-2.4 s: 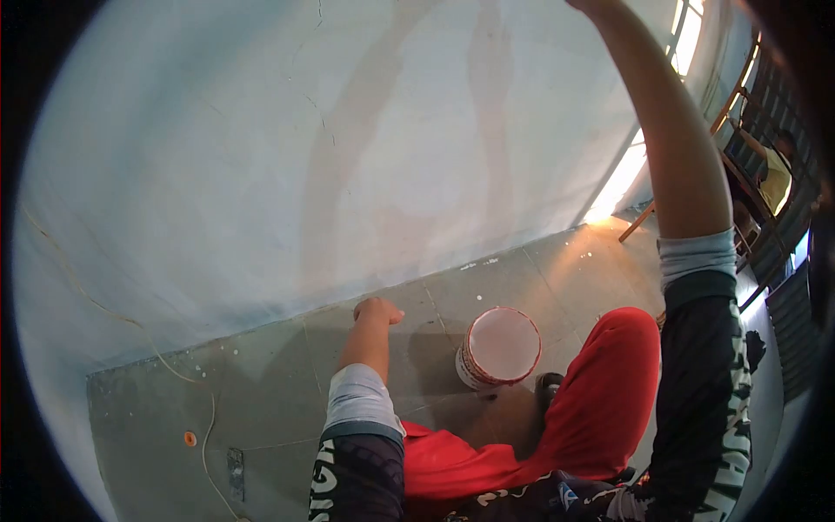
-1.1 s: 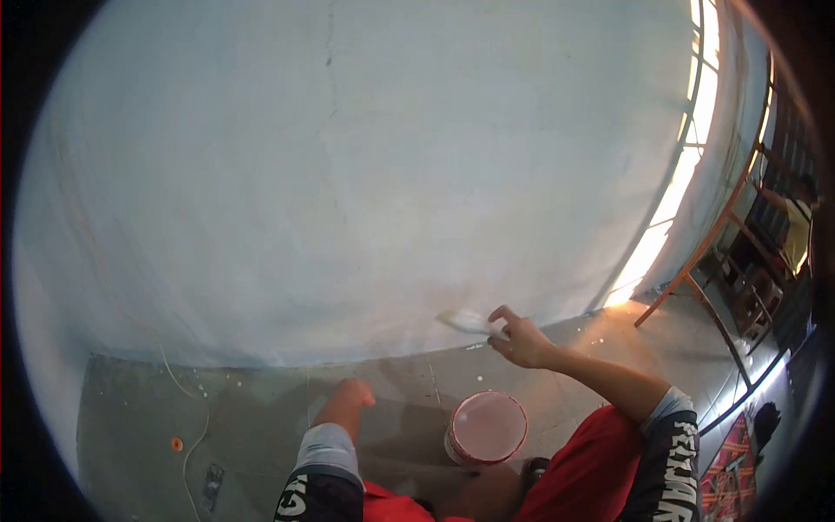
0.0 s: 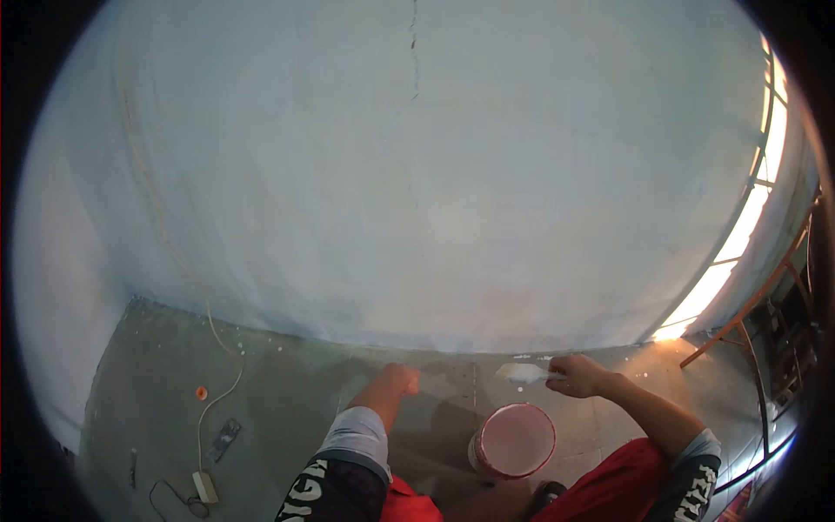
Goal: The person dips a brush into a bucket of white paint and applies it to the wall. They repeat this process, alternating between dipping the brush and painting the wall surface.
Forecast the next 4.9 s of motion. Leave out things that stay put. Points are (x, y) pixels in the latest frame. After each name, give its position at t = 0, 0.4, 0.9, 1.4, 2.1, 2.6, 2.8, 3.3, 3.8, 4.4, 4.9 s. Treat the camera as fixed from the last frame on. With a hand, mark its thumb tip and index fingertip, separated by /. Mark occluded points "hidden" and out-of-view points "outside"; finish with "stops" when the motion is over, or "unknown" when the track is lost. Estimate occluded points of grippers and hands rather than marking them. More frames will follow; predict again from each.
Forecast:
white paint brush: (530, 373) (521, 378) (522, 380) (537, 429) (501, 442) (526, 440) (536, 437) (543, 436) (550, 428) (553, 433) (556, 425)
left hand: (404, 388)/(405, 386) (390, 384)/(390, 382) (382, 388)/(380, 391) (372, 443)/(373, 440) (389, 453)/(387, 445) (395, 452)/(393, 442) (402, 450)/(403, 441) (410, 442)/(410, 434) stops
right hand: (549, 382)/(554, 372) (541, 385)/(546, 375) (542, 388)/(550, 375) (554, 431)/(550, 416) (514, 447)/(503, 443) (548, 431)/(554, 435) (558, 430)/(562, 435) (564, 425)/(573, 434) (574, 425)/(576, 435) stops

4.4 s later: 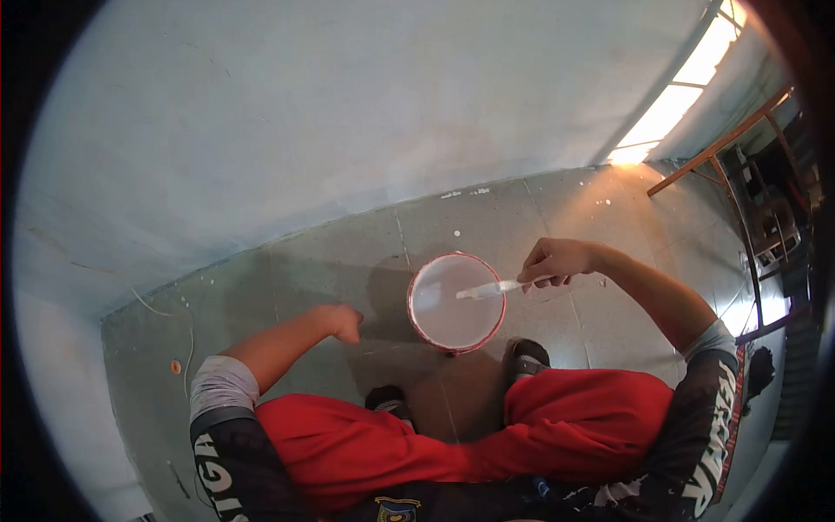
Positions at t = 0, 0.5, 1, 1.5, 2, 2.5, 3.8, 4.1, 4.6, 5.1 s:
white paint brush: (493, 288) (495, 278) (491, 287) (487, 284) (487, 280) (490, 279) (492, 277) (492, 271) (494, 276) (486, 277)

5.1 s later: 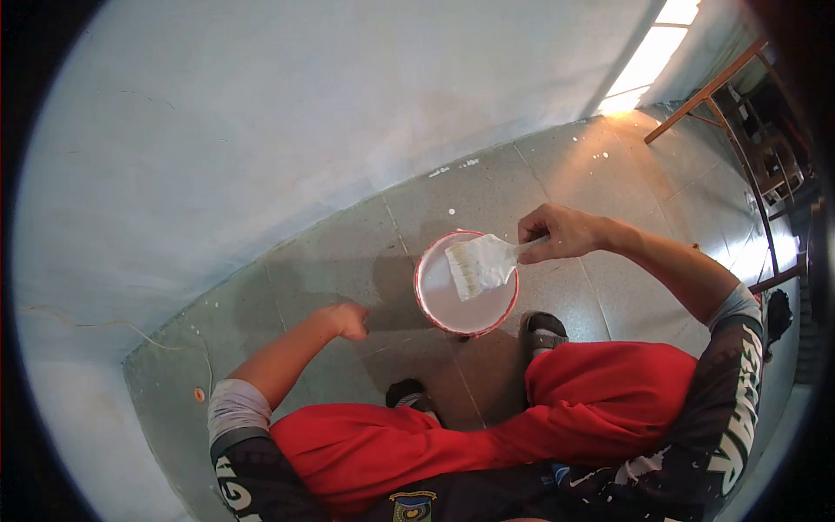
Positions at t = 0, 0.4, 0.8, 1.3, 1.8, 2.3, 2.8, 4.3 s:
white paint brush: (489, 260) (472, 184) outside hidden hidden hidden hidden outside
left hand: (360, 328)/(357, 320) (347, 272)/(346, 264) (375, 291)/(374, 284) (386, 286)/(389, 277) (392, 281)/(395, 272) (393, 283)/(394, 269) (388, 282)/(389, 272) (385, 282)/(384, 274)
right hand: (526, 256)/(535, 250) (517, 199)/(527, 206) outside unknown

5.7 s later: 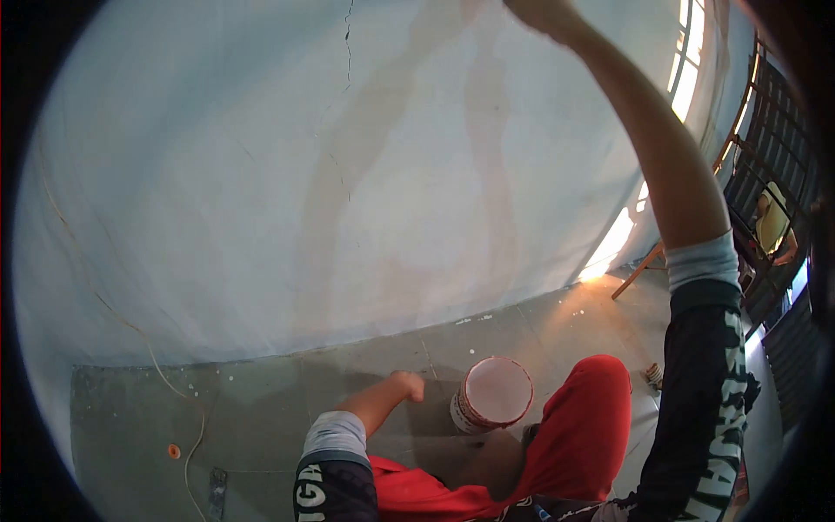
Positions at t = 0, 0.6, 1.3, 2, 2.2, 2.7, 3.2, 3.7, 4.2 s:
white paint brush: hidden (467, 16) (431, 117) (376, 108) (381, 57) outside (454, 219) (534, 308) (511, 379)
left hand: (411, 395)/(412, 390) (414, 392)/(414, 388) (420, 391)/(422, 385) (420, 390)/(422, 385) (421, 389)/(423, 384) (418, 395)/(418, 390) (429, 408)/(424, 400) (405, 412)/(395, 409) (454, 445)/(438, 462)
right hand: outside/(509, 3) (506, 11)/(514, 19) (467, 111)/(465, 113) (405, 86)/(408, 89) (405, 35)/(412, 39) (405, 4)/outside (484, 220)/(482, 214) (553, 301)/(545, 297) (521, 367)/(511, 371)

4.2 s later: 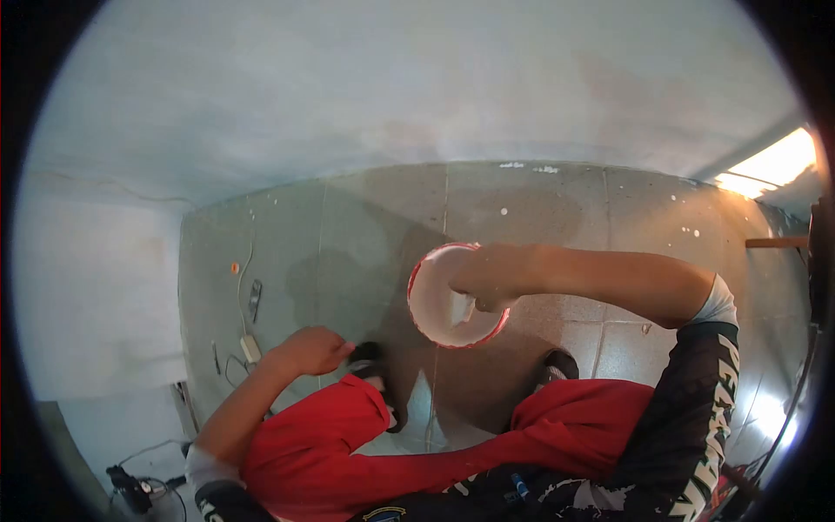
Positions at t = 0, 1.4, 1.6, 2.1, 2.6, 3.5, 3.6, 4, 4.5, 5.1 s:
white paint brush: (462, 305) (435, 294) (435, 298) (434, 286) (432, 280) (431, 272) (432, 269) (447, 248) (478, 218) (549, 149)
left hand: (350, 346)/(335, 352) (341, 393)/(331, 385) (336, 393)/(329, 378) (332, 383)/(321, 374) (331, 382)/(325, 365) (333, 374)/(329, 359) (336, 371)/(329, 358) (348, 338)/(335, 325) (319, 224)/(305, 212) (411, 188)/(395, 179)
right hand: (487, 296)/(477, 290) (460, 296)/(452, 299) (463, 296)/(452, 298) (464, 279)/(452, 280) (462, 276)/(443, 270) (463, 270)/(444, 260) (463, 268)/(444, 258) (489, 244)/(464, 232) (524, 215)/(514, 196) (590, 173)/(588, 157)

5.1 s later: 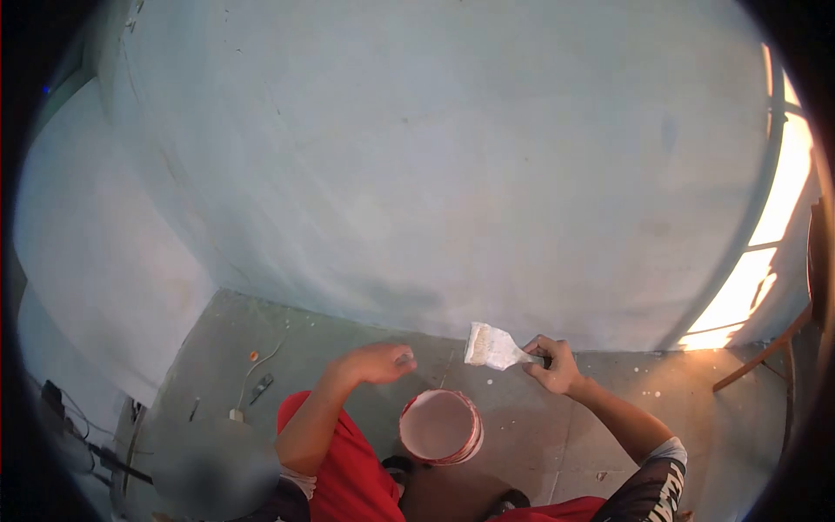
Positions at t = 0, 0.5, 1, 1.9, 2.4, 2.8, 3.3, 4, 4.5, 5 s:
white paint brush: (501, 350) (532, 258) outside outside (522, 126) outside (510, 263) (532, 260) (536, 263) (542, 263)
left hand: (413, 364)/(406, 357) (448, 397)/(451, 383) (447, 429)/(456, 416) (442, 421)/(453, 408) (444, 423)/(454, 410) (443, 422)/(453, 408) (442, 427)/(453, 412) (444, 419)/(451, 403) stops
right hand: (527, 364)/(528, 354) (557, 295)/(564, 273) (476, 6)/outside outside (549, 117)/(558, 115) outside (509, 295)/(526, 285) (528, 302)/(549, 287) (531, 308)/(557, 291) (535, 307)/(561, 293)

